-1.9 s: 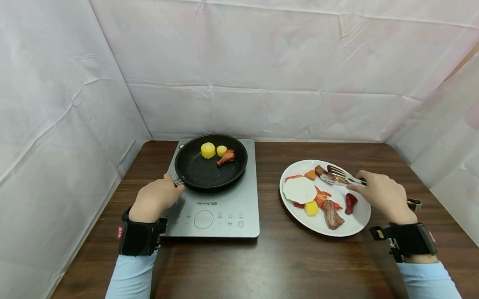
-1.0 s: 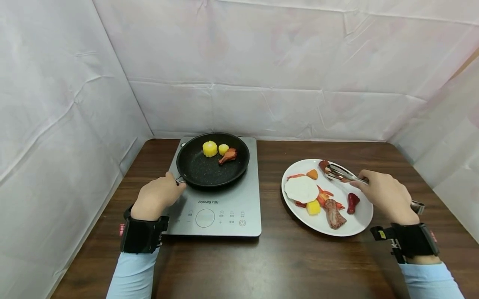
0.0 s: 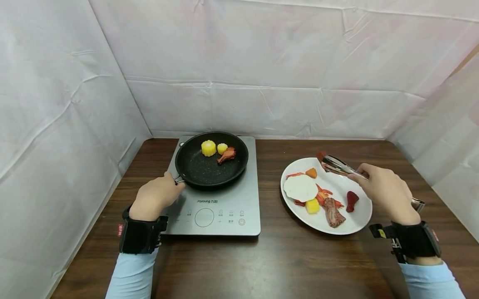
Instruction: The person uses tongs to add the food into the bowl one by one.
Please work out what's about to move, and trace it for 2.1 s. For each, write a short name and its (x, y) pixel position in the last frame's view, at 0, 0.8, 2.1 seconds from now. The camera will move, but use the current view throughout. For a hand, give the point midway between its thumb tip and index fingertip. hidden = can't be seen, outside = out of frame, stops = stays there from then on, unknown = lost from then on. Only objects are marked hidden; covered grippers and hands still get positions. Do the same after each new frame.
metal tongs: (350, 171) (330, 162) (246, 155)
reddish-brown rectangular meat piece: (326, 159) (303, 147) (220, 147)
right hand: (353, 178) (332, 169) (249, 161)

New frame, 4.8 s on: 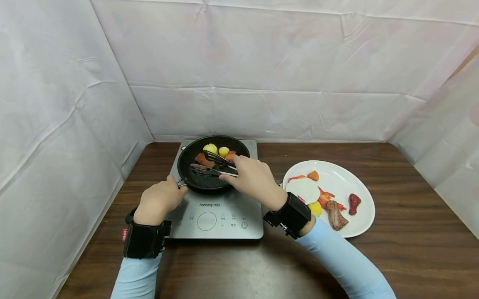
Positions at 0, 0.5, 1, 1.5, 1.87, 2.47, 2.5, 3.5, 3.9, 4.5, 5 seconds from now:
metal tongs: (223, 169) (237, 176) (257, 177) (297, 169) (315, 165) (332, 174) (333, 174) (332, 177) (332, 174) (330, 168) (327, 166)
small orange food piece: (313, 175) (313, 175) (313, 175) hidden hidden hidden hidden (316, 174) (317, 171) (315, 163) (312, 160)
right hand: (224, 172) (240, 183) (260, 185) (299, 173) (318, 171) (338, 179) (339, 179) (334, 182) (334, 182) (335, 177) (332, 173)

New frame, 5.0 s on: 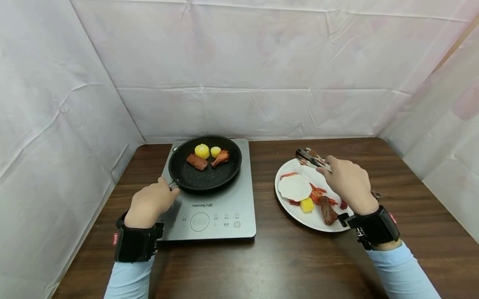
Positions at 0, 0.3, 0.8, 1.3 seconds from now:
metal tongs: (318, 163) (311, 159) (283, 153) (238, 152)
small orange food piece: (303, 157) (296, 153) (267, 146) (221, 148)
right hand: (323, 169) (315, 164) (286, 158) (240, 156)

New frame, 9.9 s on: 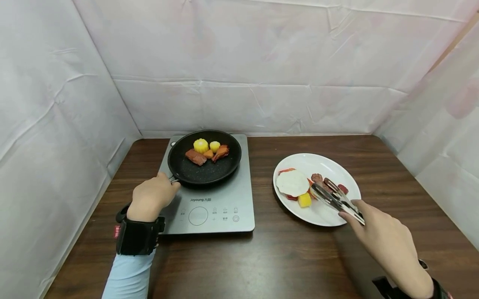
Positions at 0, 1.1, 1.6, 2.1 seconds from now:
metal tongs: (341, 202) (280, 173) (242, 166) (215, 166)
marbled brown steak slice: (322, 187) (259, 161) (221, 157) (198, 163)
right hand: (348, 215) (285, 182) (246, 171) (218, 171)

